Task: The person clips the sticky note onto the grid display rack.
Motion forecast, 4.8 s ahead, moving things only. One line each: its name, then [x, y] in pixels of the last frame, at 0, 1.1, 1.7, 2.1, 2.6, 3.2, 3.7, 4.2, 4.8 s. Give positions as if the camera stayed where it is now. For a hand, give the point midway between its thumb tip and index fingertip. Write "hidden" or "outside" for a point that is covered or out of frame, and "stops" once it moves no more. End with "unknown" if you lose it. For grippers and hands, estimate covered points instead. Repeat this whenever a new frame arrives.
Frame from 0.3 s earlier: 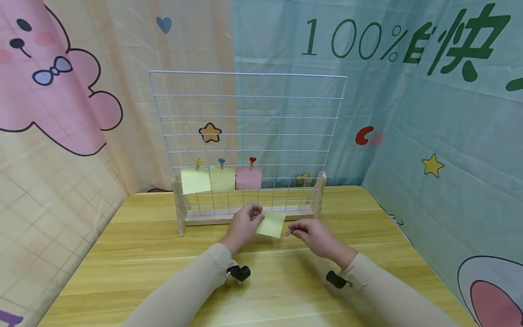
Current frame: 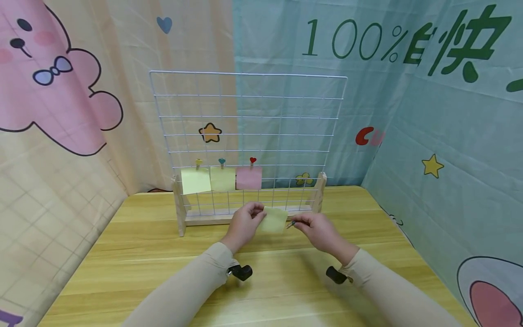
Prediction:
yellow sticky note: [275, 221] [274, 201] [275, 185] [275, 180] stops
small blue-gray clothespin: [292, 224] [292, 198] [288, 176] [284, 168] [279, 164] [276, 165] stops
left hand: [264, 212] [264, 195] [264, 178] [263, 172] stops
right hand: [290, 224] [293, 198] [288, 175] [283, 166] [278, 163] [276, 162] stops

